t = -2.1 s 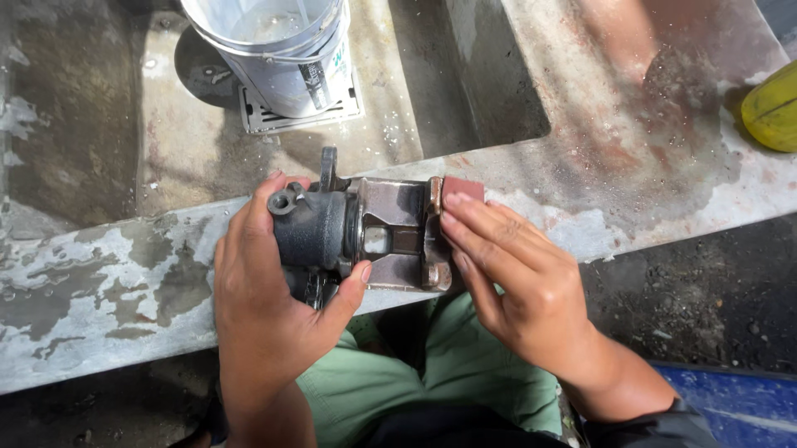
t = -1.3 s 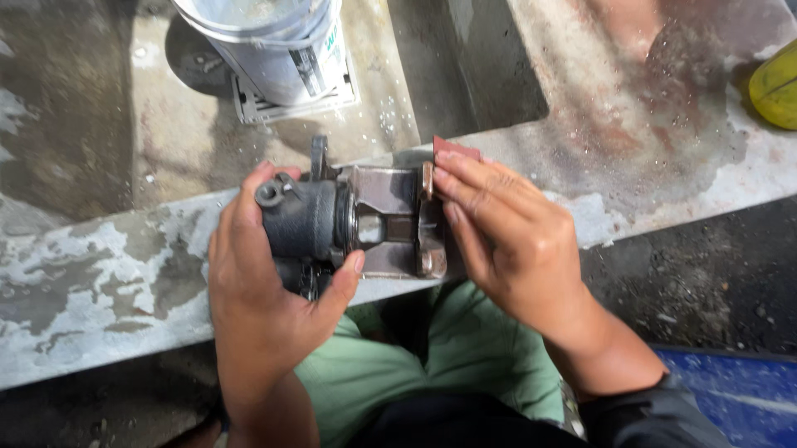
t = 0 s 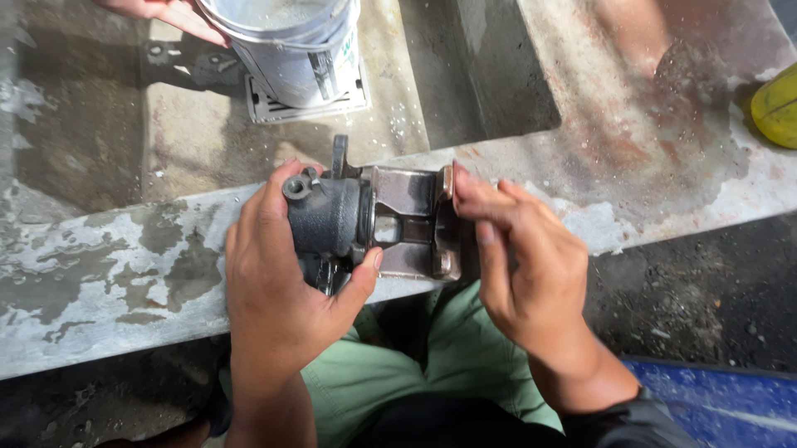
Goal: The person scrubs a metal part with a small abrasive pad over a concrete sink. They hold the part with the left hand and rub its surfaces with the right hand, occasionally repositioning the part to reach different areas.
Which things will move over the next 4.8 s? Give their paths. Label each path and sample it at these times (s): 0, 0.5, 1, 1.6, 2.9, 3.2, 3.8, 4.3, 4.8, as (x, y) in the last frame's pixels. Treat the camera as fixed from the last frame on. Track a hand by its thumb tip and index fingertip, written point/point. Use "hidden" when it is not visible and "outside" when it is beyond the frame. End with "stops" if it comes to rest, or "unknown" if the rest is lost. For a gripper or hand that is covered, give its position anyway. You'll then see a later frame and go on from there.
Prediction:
reddish-brown abrasive pad: (460, 180) (457, 192) (451, 172) (439, 183) (426, 202) (445, 234) (435, 247) (460, 286) (401, 250)
right hand: (493, 219)/(475, 210) (487, 215)/(469, 207) (483, 208)/(464, 198) (484, 204)/(470, 205) (496, 201)/(469, 185) (515, 243)/(488, 235) (450, 296)/(441, 266) (486, 292)/(472, 275) (434, 292)/(417, 267)

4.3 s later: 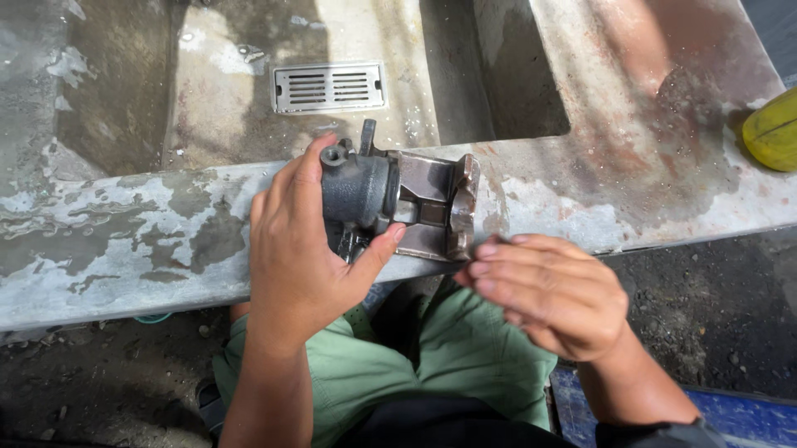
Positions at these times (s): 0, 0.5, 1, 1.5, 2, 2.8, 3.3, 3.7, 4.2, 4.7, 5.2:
reddish-brown abrasive pad: (468, 273) (414, 235) (419, 237) (434, 253) (448, 261) (441, 257) (420, 254) (487, 247) (429, 248) (422, 248) (449, 263)
left hand: (398, 231)/(325, 139) (395, 229)/(325, 137) (403, 226)/(324, 136) (395, 219)/(326, 137) (352, 196)/(325, 135) (357, 194)/(327, 133) (351, 198)/(324, 137) (350, 198)/(324, 139) (357, 194)/(328, 135) stops
right hand: (492, 279)/(480, 263) (442, 277)/(429, 252) (451, 283)/(437, 254) (458, 281)/(443, 255) (469, 288)/(452, 266) (464, 280)/(448, 258) (458, 288)/(440, 268) (514, 268)/(500, 239) (458, 281)/(445, 260) (461, 281)/(445, 260) (473, 283)/(456, 265)

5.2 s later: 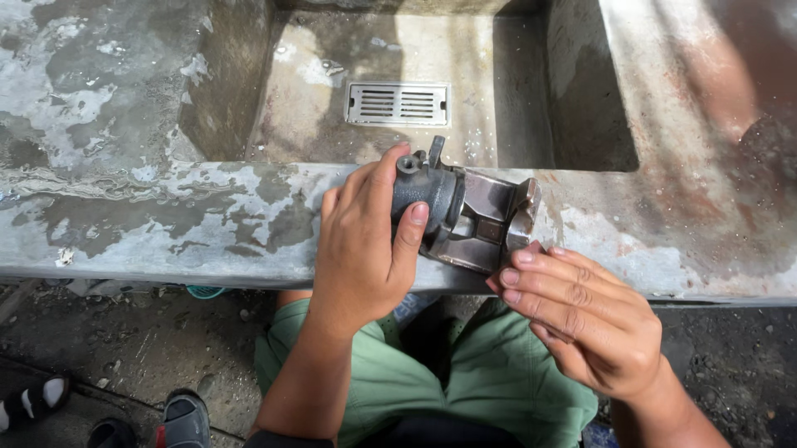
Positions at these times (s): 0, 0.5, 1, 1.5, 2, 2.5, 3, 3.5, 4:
reddish-brown abrasive pad: (496, 281) (466, 273) (537, 263) (465, 267) (524, 260) (474, 265) (553, 196) (504, 196) (506, 188)
right hand: (517, 304)/(503, 283) (503, 308)/(490, 287) (567, 289)/(551, 265) (494, 303)/(481, 277) (562, 282)/(534, 271) (496, 298)/(485, 271) (570, 233)/(557, 211) (533, 226)/(514, 201) (540, 232)/(523, 198)

